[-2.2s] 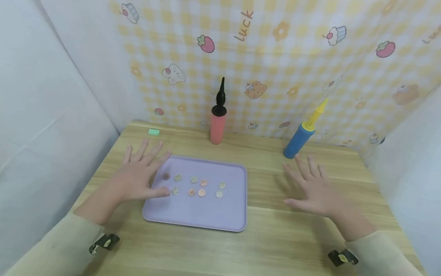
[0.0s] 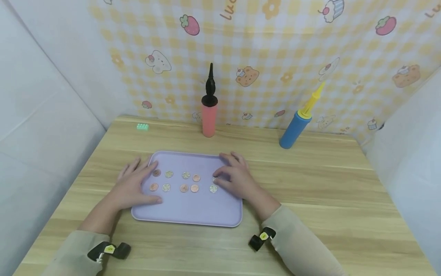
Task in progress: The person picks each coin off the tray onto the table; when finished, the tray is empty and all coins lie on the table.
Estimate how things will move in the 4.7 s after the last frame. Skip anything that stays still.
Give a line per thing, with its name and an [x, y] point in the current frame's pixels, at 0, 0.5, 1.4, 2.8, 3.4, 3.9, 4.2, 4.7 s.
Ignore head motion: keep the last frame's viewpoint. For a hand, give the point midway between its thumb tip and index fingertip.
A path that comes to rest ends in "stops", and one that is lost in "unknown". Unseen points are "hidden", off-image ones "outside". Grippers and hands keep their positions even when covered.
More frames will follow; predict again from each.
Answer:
silver coin: [215, 179] [217, 179] hidden [237, 171] [250, 170] stops
right hand: [212, 181] [214, 183] [215, 174] [232, 174] [245, 172] [244, 173] [244, 172] [226, 176]

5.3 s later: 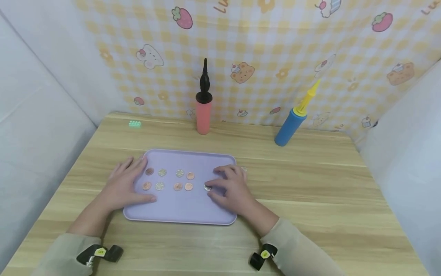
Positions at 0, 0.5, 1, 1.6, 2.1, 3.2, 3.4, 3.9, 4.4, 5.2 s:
silver coin: [207, 187] [210, 189] [211, 190] [210, 192] [209, 190] [220, 183] [226, 182] [243, 185] stops
right hand: [204, 191] [206, 191] [208, 194] [206, 194] [205, 194] [215, 185] [220, 183] [237, 187] stops

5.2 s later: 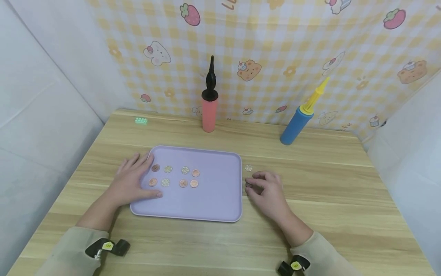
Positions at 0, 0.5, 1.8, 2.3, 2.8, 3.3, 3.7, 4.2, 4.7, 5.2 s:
right hand: [244, 187] [243, 187] [210, 184] [189, 184] [188, 186] [190, 187] [188, 189] [187, 190] [188, 188] [188, 191]

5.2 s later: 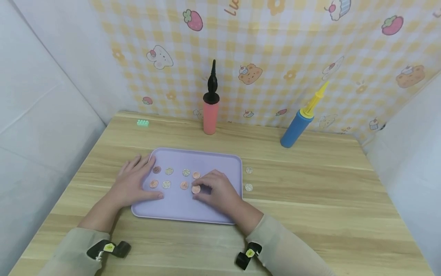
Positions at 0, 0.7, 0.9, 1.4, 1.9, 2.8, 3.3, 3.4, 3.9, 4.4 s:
copper coin: [196, 189] [212, 187] [220, 186] [235, 180] [258, 173] [267, 169] [265, 170] [265, 170] [265, 170] hidden
right hand: [189, 193] [206, 189] [214, 189] [229, 182] [252, 176] [264, 171] [261, 172] stops

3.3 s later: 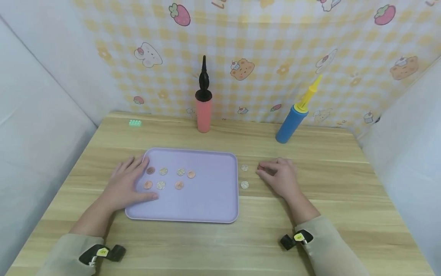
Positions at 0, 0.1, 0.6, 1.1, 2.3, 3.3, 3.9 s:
right hand: [256, 170] [256, 170] [256, 169] [254, 168] [206, 168] [188, 178] [192, 181]

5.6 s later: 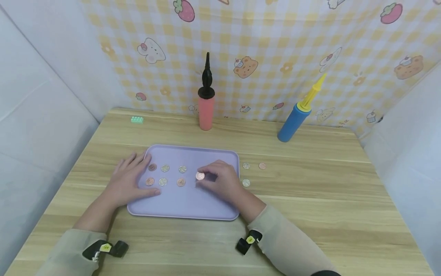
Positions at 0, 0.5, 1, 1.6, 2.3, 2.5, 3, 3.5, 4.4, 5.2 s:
copper coin: [200, 176] [224, 175] [250, 178] [264, 184] stops
right hand: [194, 178] [218, 176] [245, 181] [259, 187] [258, 187] [258, 187] [259, 186] [253, 182] [207, 184] [171, 184]

